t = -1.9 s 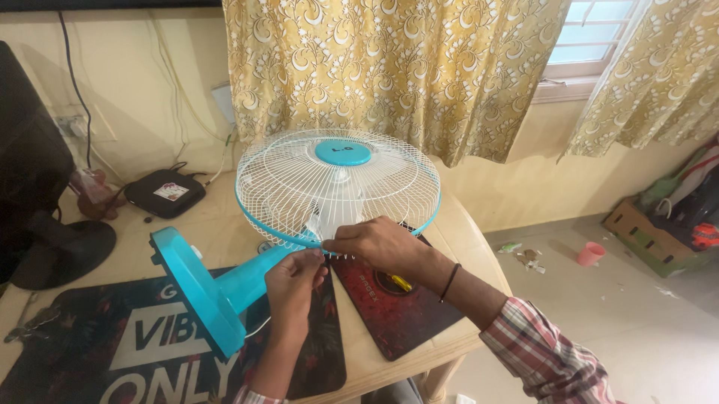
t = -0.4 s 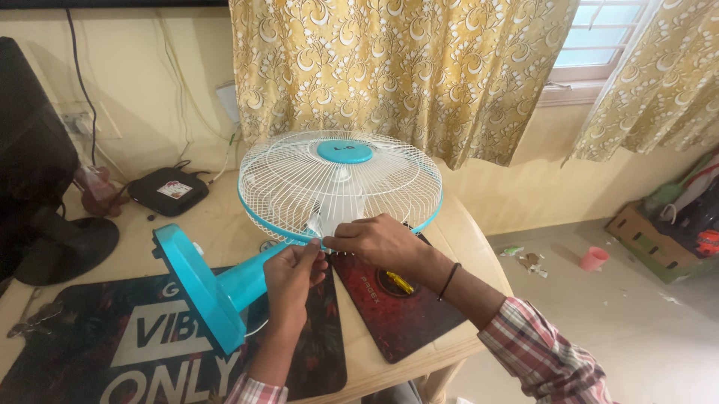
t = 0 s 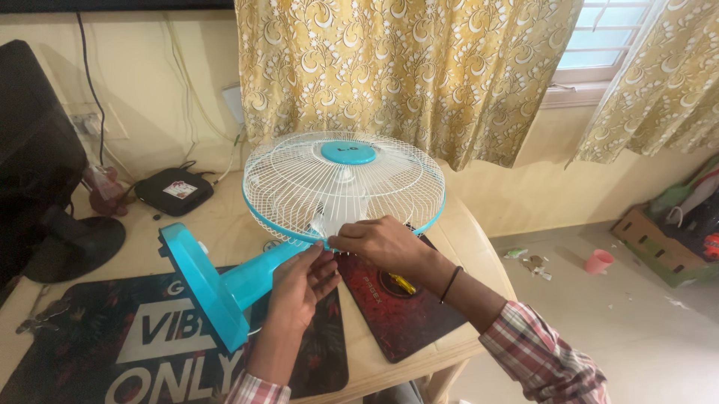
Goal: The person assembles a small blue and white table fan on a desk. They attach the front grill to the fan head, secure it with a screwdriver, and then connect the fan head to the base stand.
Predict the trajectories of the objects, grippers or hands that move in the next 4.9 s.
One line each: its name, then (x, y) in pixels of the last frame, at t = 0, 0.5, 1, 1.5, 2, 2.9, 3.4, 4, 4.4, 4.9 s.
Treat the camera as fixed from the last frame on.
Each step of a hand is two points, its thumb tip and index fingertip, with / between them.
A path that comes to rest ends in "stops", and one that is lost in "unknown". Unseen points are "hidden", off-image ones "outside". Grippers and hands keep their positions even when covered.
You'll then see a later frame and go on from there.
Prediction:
left hand: (317, 245)/(322, 250) (314, 242)/(327, 249) (315, 245)/(331, 256) (319, 248)/(312, 249) (319, 243)/(315, 243) (316, 246)/(341, 230) (321, 252)/(345, 235) (329, 253)/(336, 235) (331, 246)/(322, 221) (339, 252)/(343, 233)
right hand: (356, 250)/(330, 238) (341, 245)/(338, 213) (341, 247)/(345, 207) (343, 252)/(355, 237) (346, 249)/(344, 243) (349, 249)/(345, 241) (349, 248)/(349, 243) (346, 246)/(346, 241) (347, 253)/(344, 241) (350, 264)/(345, 243)

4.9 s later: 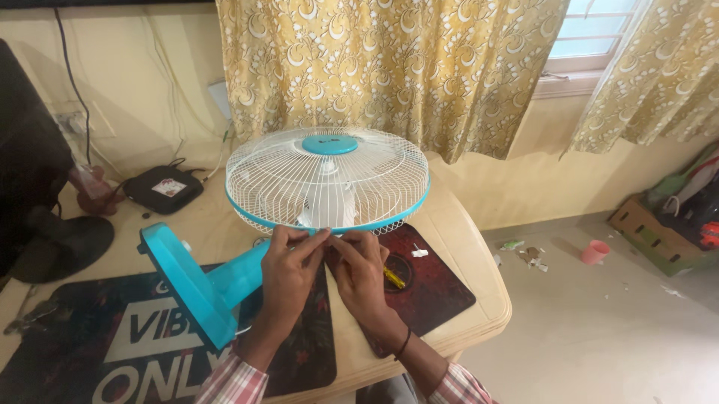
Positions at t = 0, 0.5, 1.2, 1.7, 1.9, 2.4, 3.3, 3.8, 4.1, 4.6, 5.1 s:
blue and white table fan: (309, 198) (312, 195) (320, 192) stops
yellow screwdriver: (392, 277) (392, 277) (391, 273) (396, 246) (374, 242) (367, 236) stops
left hand: (324, 247)/(327, 228) (327, 241)/(321, 226) stops
right hand: (337, 259)/(330, 238) (356, 265)/(349, 242) (397, 279)/(401, 275) (409, 261)/(407, 244) (386, 253)/(382, 238) (377, 246)/(373, 232) (372, 247)/(384, 236) (373, 236)/(374, 227) (372, 230)/(382, 227) (378, 237)/(382, 228) (375, 232)/(386, 223)

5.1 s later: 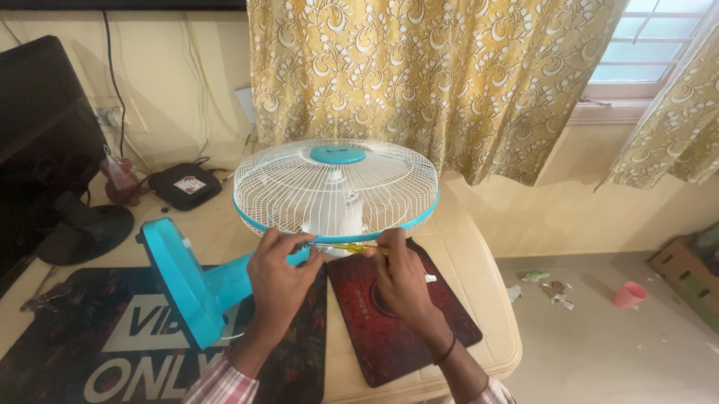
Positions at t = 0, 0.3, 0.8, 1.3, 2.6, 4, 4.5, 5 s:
left hand: (317, 250)/(311, 235) (316, 250)/(309, 237) (317, 250)/(310, 237) (317, 249)/(309, 237) (315, 251)/(307, 240) (304, 248)/(296, 239) stops
right hand: (370, 249)/(383, 241) (374, 260)/(378, 247) (370, 251)/(378, 256) (370, 261)/(381, 249) (377, 246)/(380, 231) (360, 249)/(364, 249) (359, 259)/(366, 243) (365, 258)/(365, 244)

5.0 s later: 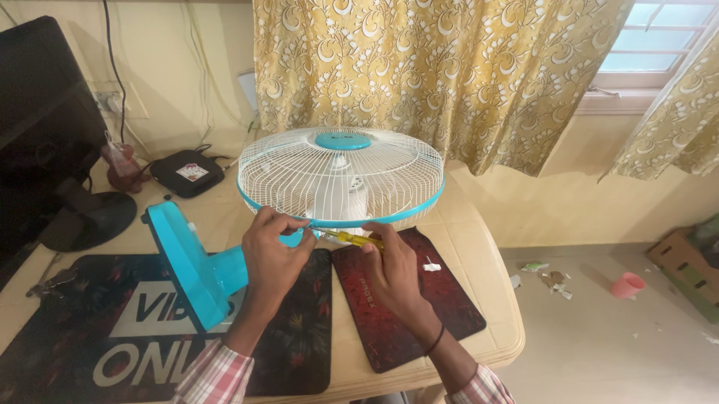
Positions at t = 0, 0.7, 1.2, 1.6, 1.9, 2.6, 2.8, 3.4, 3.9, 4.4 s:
right hand: (369, 241)/(369, 228) (365, 252)/(365, 240) (359, 257)/(360, 211) (365, 247)/(359, 221) (363, 246)/(357, 219) (365, 240)/(358, 227) (360, 241)/(358, 221) (359, 242)/(343, 222) (350, 241)/(343, 224) (356, 245)/(344, 224)

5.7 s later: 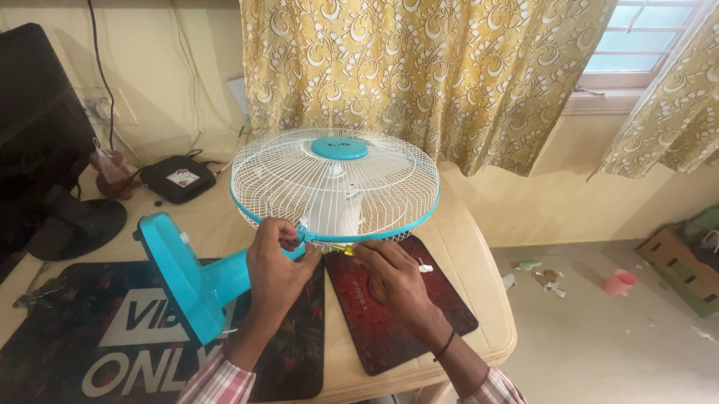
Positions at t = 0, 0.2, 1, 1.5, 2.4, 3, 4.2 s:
right hand: (362, 262)/(356, 249) (363, 261)/(355, 248) (361, 262)/(363, 244) (357, 257)/(365, 247) (355, 269)/(349, 246) (355, 263)/(355, 251) (346, 266)/(353, 257)

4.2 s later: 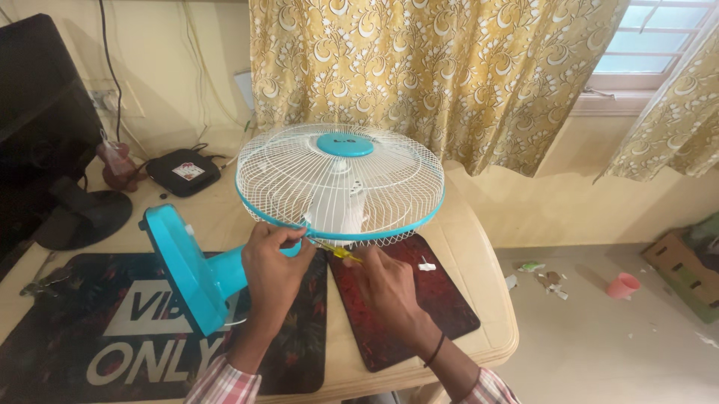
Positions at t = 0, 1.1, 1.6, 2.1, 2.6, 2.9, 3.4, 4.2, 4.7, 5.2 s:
left hand: (309, 240)/(302, 230) (306, 241)/(302, 231) (306, 242)/(301, 231) (306, 243)/(301, 233) (304, 242)/(299, 232) (305, 244)/(300, 233) (305, 244)/(300, 232) (303, 240)/(297, 231) (305, 242)/(277, 205) (304, 240)/(281, 209)
right hand: (350, 262)/(357, 254) (352, 265)/(365, 252) (357, 262)/(356, 239) (355, 268)/(359, 251) stops

